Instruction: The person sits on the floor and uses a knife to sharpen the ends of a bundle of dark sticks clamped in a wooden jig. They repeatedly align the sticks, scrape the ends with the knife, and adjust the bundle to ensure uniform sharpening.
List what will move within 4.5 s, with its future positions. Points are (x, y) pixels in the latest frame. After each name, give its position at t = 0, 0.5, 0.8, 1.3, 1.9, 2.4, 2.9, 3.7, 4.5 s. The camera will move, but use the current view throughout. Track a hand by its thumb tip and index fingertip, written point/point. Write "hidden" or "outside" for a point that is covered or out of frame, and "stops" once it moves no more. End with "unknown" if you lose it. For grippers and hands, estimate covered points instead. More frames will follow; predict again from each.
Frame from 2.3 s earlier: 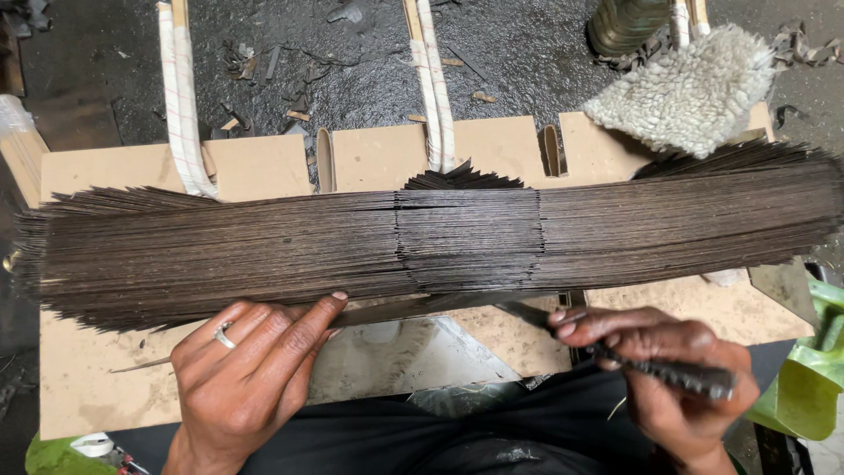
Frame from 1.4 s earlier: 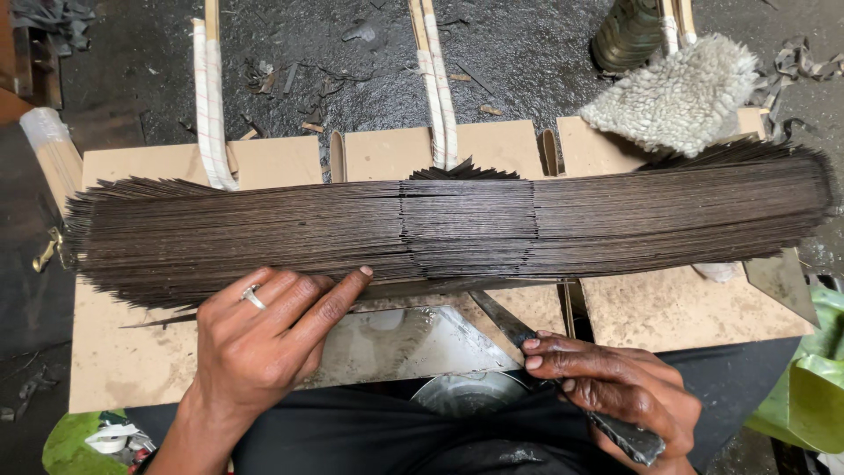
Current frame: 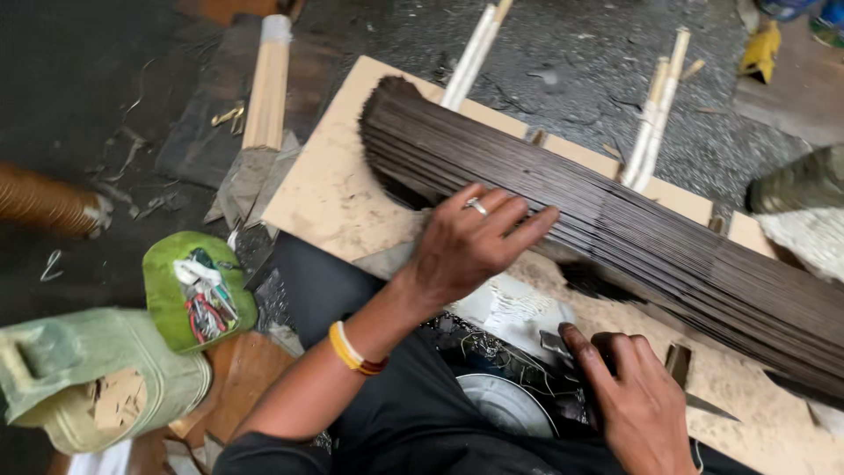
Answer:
knife with black wrapped handle: (580, 359) (535, 316) stops
left hand: (534, 227)/(556, 208) (531, 239)/(530, 208) (360, 169)/(343, 162) (359, 167)/(352, 169) (356, 170)/(349, 176) (355, 170)/(350, 177) (357, 170)/(349, 171) (355, 177)/(346, 172) (356, 186)/(348, 176)
right hand: (603, 376)/(573, 329) (561, 257)/(556, 224) (557, 255)/(546, 228) (556, 258)/(543, 227) (551, 258)/(541, 228) (548, 258)/(541, 230) (548, 258)/(541, 228) (538, 253)/(531, 227) (504, 242)/(501, 220)

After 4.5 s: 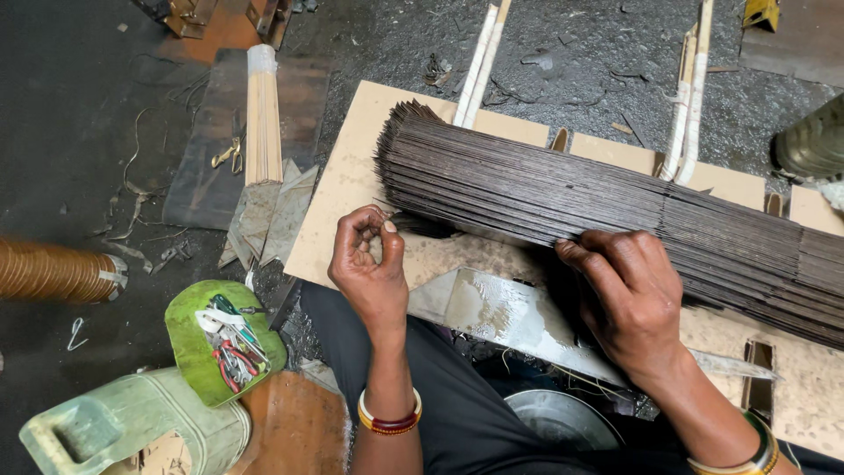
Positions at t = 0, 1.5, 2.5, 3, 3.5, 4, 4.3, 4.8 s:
left hand: (391, 225)/(382, 216) (466, 237)/(467, 236) (452, 229)/(459, 238) (438, 229)/(445, 238) (445, 228)/(449, 240) (464, 226)/(471, 236) (471, 245)/(489, 235) (474, 249)/(503, 230)
right hand: (570, 266)/(566, 245) (552, 289)/(552, 266) (630, 319)/(644, 280) (618, 318)/(627, 284) (623, 321)/(630, 286) (631, 313)/(636, 286) (650, 310)/(654, 283) (672, 291)/(665, 278)

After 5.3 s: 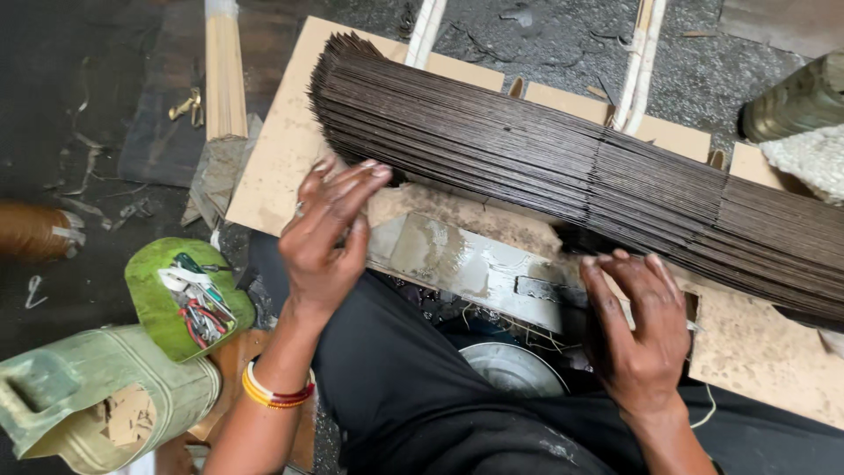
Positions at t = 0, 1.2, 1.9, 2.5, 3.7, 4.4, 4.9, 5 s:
oily grey metal lamination sheet: (488, 272) (445, 255) (461, 253) (456, 258) (599, 211) (516, 30) (389, 55) (381, 57)
left hand: (361, 204)/(380, 174) (389, 263)/(407, 212) (402, 271)/(410, 200) (401, 265)/(415, 207) (519, 375)/(513, 336) (392, 196)/(405, 159) stops
right hand: (594, 290)/(591, 259) (468, 306)/(474, 241) (485, 300)/(491, 238) (481, 305)/(486, 244) (551, 307)/(553, 279) (518, 150)/(543, 143) (451, 135)/(475, 128) (451, 136)/(474, 128)

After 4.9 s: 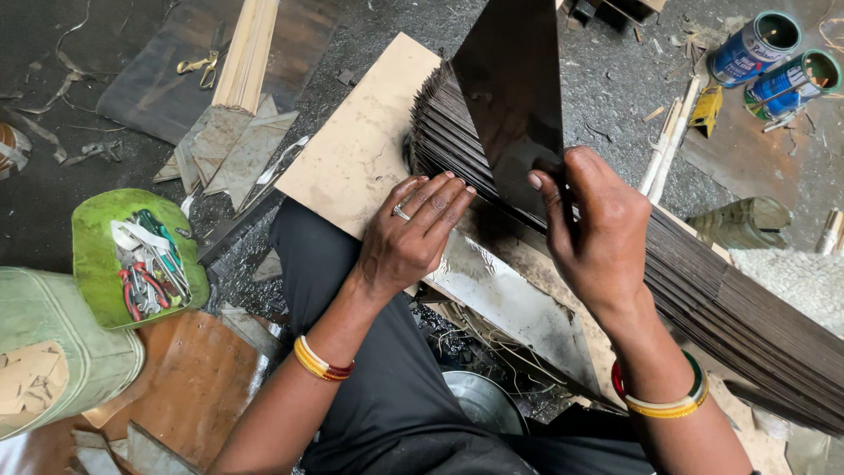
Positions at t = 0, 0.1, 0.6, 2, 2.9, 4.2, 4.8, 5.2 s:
oily grey metal lamination sheet: (512, 99) (504, 99) (467, 140) hidden hidden hidden hidden hidden
plain grey metal lamination sheet: (514, 303) (514, 303) (514, 303) (514, 303) (530, 327) (539, 305) (513, 340) (525, 320)
left hand: (443, 216)/(466, 188) (444, 217)/(466, 188) (444, 218)/(467, 190) (440, 197)/(460, 185) (482, 348)/(520, 301) (496, 273)/(517, 266) (496, 311)/(525, 291) (503, 294)/(528, 278)
right hand: (535, 179)/(560, 179) (534, 179)/(559, 179) (525, 204)/(536, 190) (538, 278)/(545, 243) (578, 408)/(595, 362) (644, 385)/(640, 355) (633, 379)/(615, 362) (630, 361)/(617, 363)

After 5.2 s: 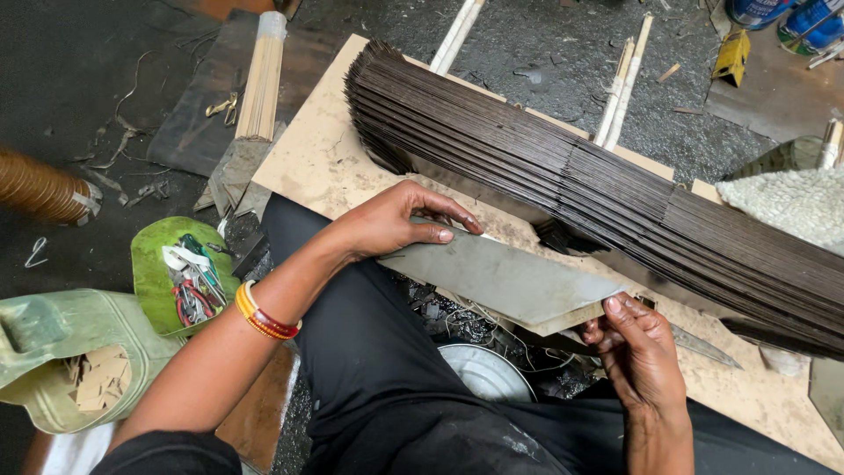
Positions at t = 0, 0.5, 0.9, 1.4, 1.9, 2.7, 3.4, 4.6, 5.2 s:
knife with black wrapped handle: (686, 340) (686, 340) (686, 340) (686, 340) (628, 335) (698, 288) (662, 265) (675, 336) outside
plain grey metal lamination sheet: (501, 277) (492, 288) (468, 248) (452, 255) stops
rust-stained metal lamination sheet: (567, 321) (564, 333) (454, 365) (472, 373) (315, 163) (275, 229) (327, 158) hidden (772, 326)
left hand: (452, 242)/(477, 226) (441, 309)/(484, 239) (423, 283)/(458, 196) (451, 350)/(456, 332) (291, 243)/(273, 223) (263, 264)/(246, 248) (317, 237)/(302, 214) (668, 286)/(700, 272) (683, 294)/(718, 286)
right hand: (612, 304)/(600, 309) (613, 316)/(594, 312) (598, 383)/(579, 372) (620, 379)/(602, 362) (652, 372)/(653, 333) (665, 276)/(688, 265) (629, 268)/(640, 251) (645, 326)/(659, 321) outside

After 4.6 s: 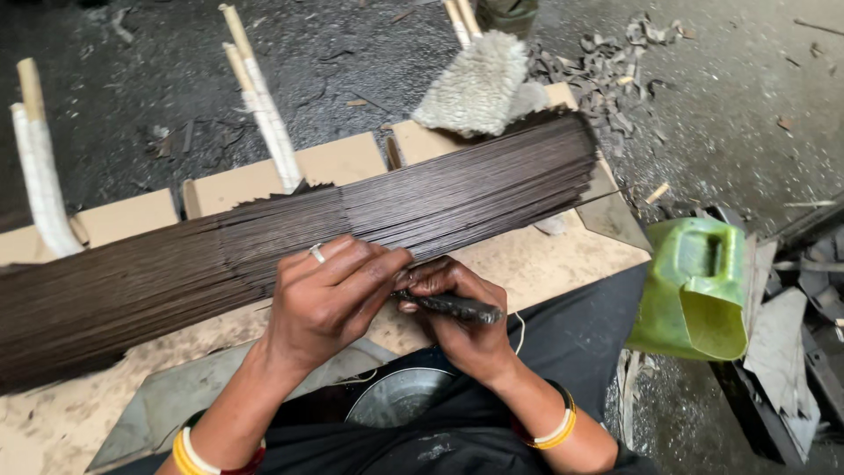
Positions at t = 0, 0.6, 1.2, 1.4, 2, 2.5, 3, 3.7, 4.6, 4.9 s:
knife with black wrapped handle: (442, 303) (710, 263) (675, 246) (670, 241) (655, 234) (635, 286) (634, 293) (640, 271) stops
left hand: (397, 278)/(402, 255) (423, 262)/(433, 242) (431, 256)/(433, 243) (431, 260)/(434, 246) (436, 256)/(435, 249) (438, 261)/(444, 248) (442, 259)/(449, 244) (448, 252)/(449, 251) (458, 253)/(450, 255) (456, 255)/(448, 263)
right hand: (428, 300)/(429, 293) (683, 246)/(720, 256) (660, 223)/(672, 239) (650, 225)/(666, 239) (646, 234)/(643, 223) (612, 254)/(631, 267) (602, 268)/(624, 277) (623, 246)/(630, 254) (616, 275)/(631, 261) (602, 258)/(628, 260)

